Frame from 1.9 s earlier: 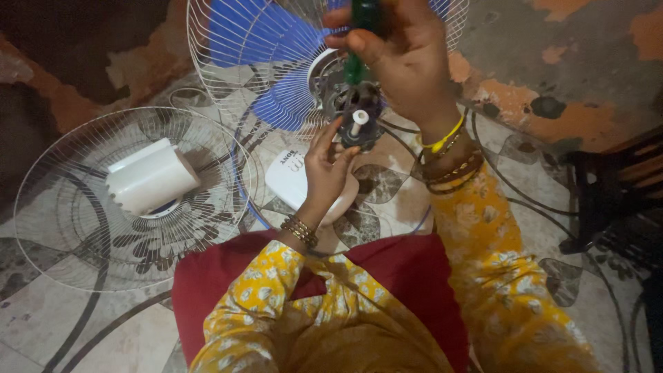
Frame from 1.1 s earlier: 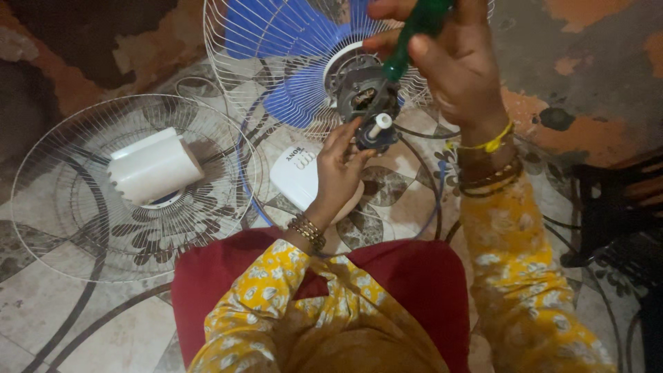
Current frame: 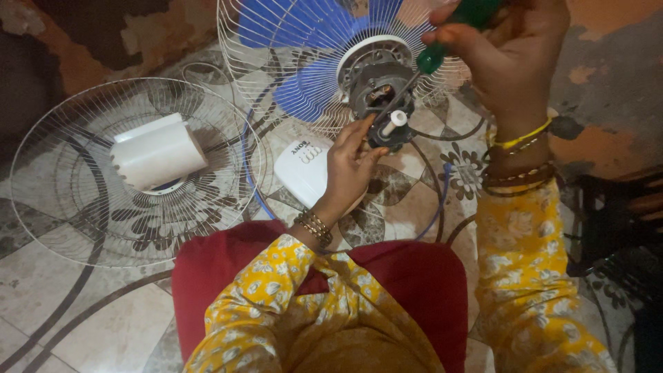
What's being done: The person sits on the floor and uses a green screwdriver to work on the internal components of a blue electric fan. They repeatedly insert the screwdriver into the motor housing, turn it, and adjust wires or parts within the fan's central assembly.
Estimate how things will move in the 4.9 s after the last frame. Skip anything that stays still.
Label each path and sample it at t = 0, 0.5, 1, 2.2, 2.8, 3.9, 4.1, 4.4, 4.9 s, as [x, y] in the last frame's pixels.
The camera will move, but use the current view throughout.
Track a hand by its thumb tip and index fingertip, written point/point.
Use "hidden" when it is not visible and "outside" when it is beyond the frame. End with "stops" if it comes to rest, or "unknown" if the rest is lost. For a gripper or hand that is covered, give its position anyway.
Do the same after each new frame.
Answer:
green-handled screwdriver: [433, 56] [412, 63] [399, 61] [497, 36] [477, 93] [471, 86] [468, 85] [475, 80] [475, 86]
left hand: [385, 150]/[373, 115] [383, 150]/[367, 115] [382, 148]/[354, 111] [384, 152]/[361, 112] [393, 153]/[364, 113] [390, 153]/[380, 116] stops
right hand: [452, 23]/outside [444, 39]/[434, 14] [411, 47]/[415, 24] [528, 24]/outside [556, 73]/[492, 60] [536, 72]/[474, 59] [525, 74]/[474, 57] [540, 63]/[487, 46] [545, 71]/[488, 47]

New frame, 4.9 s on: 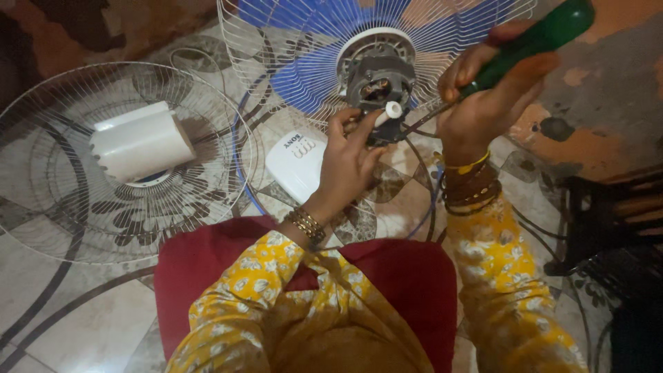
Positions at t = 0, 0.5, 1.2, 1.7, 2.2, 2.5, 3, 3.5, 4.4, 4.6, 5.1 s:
green-handled screwdriver: [474, 85] [473, 86] [448, 81] [480, 71] [490, 85] [480, 87] [502, 107] [449, 202] [390, 193] stops
left hand: [380, 150]/[377, 112] [383, 149]/[376, 110] [383, 146]/[377, 109] [381, 147]/[377, 109] [384, 147]/[379, 112] [384, 148]/[379, 111] [382, 145]/[377, 108] [384, 153]/[352, 114] [377, 143]/[362, 116] stops
right hand: [547, 73]/[490, 45] [540, 76]/[491, 48] [502, 60]/[469, 39] [513, 69]/[501, 45] [497, 70]/[489, 71] [514, 85]/[476, 75] [493, 81]/[501, 84] [487, 183]/[469, 188] [375, 184]/[394, 152] [381, 176]/[399, 147] [384, 178]/[402, 149]

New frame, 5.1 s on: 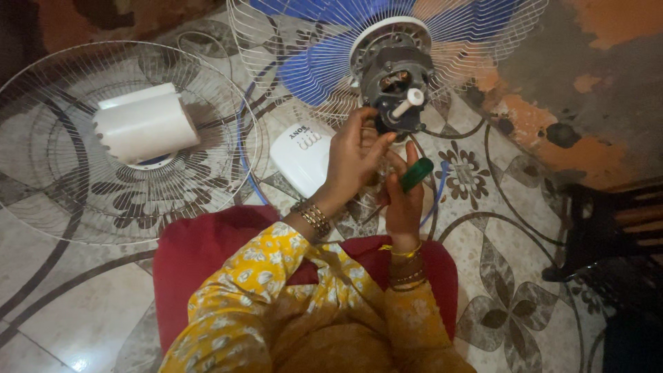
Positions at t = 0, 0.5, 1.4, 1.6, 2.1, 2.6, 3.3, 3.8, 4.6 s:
green-handled screwdriver: [402, 184] [426, 185] [388, 186] [385, 186] [375, 188] [371, 188] [386, 193] [429, 221] [436, 212]
table fan with blue blades: [393, 62] [393, 64] [376, 57] [361, 60] [368, 61] [366, 62] [375, 62] [390, 70] [384, 71]
left hand: [392, 136]/[378, 112] [385, 147]/[360, 116] [394, 141]/[359, 101] [380, 134]/[358, 108] [384, 128]/[364, 101] [385, 132]/[365, 99] [363, 135]/[338, 88] [373, 149]/[352, 107] [367, 143]/[345, 101]
right hand: [393, 173]/[413, 144] [422, 172]/[424, 155] [389, 170]/[376, 175] [386, 171]/[377, 173] [378, 173]/[365, 177] [373, 174]/[364, 176] [377, 187]/[375, 187] [424, 196]/[420, 198] [434, 212]/[448, 198]

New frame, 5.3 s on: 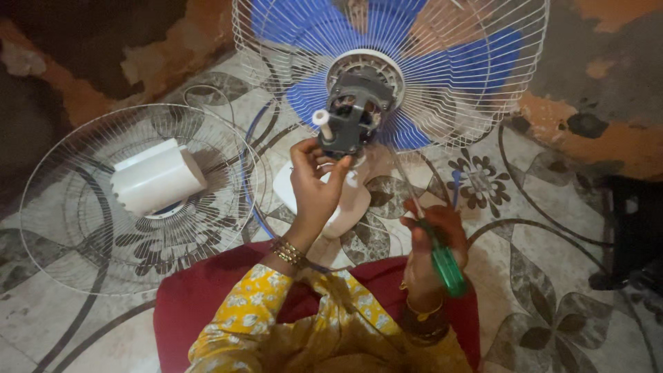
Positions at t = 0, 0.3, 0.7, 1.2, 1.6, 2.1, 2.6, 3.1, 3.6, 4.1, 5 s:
green-handled screwdriver: [426, 226] [404, 226] [397, 227] [399, 227] [402, 227] [403, 214] [415, 223] [409, 224] [376, 207] [364, 212] [362, 212]
left hand: [349, 159]/[319, 138] [346, 161]/[316, 132] [346, 162]/[317, 132] [348, 164]/[323, 134] [350, 157]/[321, 126] [359, 162]/[340, 117] [345, 156]/[322, 117] [343, 203]/[341, 196] [358, 189]/[372, 186] [358, 192]/[371, 182] [362, 197]/[366, 183]
right hand: [416, 224]/[428, 211] [395, 228]/[405, 217] [386, 229]/[397, 220] [388, 230]/[398, 220] [390, 229]/[401, 222] [399, 223]/[400, 204] [405, 232]/[421, 218] [395, 234]/[420, 230] [371, 261]/[402, 222] [379, 234]/[366, 241] [378, 263]/[357, 249]

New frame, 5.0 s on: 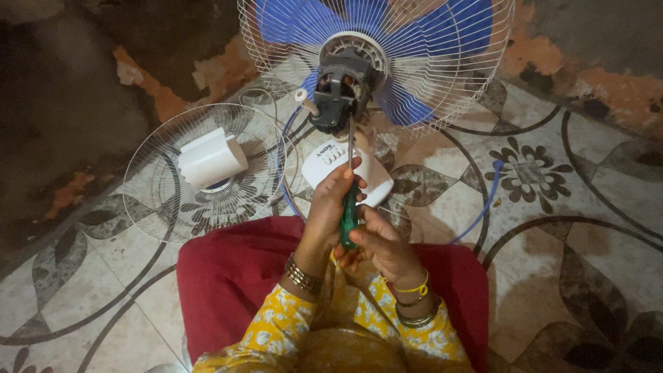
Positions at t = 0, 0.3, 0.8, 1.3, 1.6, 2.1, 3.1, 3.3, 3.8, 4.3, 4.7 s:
green-handled screwdriver: [350, 186] [351, 187] [351, 189] [350, 190] [350, 190] [348, 186] [357, 182] [359, 182] stops
left hand: [349, 172]/[360, 163] [346, 172]/[359, 164] [352, 178]/[360, 166] [355, 180]/[358, 166] [356, 179]/[359, 166] [350, 125]/[305, 106] [362, 118]/[324, 88] [364, 123]/[319, 85] [351, 118]/[313, 88] [357, 127]/[322, 85] [355, 129]/[320, 86]
right hand: [357, 232]/[345, 221] [358, 229]/[344, 216] [356, 229]/[343, 216] [355, 231]/[344, 217] [356, 230]/[344, 218] [355, 225]/[338, 210] [364, 223]/[346, 209] [366, 223]/[348, 207] [371, 224]/[353, 207] stops

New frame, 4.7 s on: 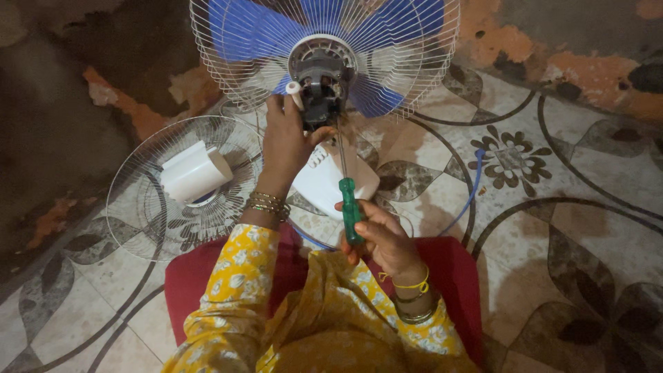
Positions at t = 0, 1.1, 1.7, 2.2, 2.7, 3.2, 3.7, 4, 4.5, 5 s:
green-handled screwdriver: [347, 185] [361, 179] [360, 182] [363, 177] [367, 181] stops
left hand: [335, 132]/[295, 94] [341, 150]/[283, 119] [362, 189]/[363, 178] [356, 186]/[368, 177] [363, 189]/[373, 180] stops
right hand: [361, 223]/[340, 208] [377, 217]/[356, 203] [358, 219]/[368, 193] [357, 227]/[376, 206] [362, 227]/[382, 210] stops

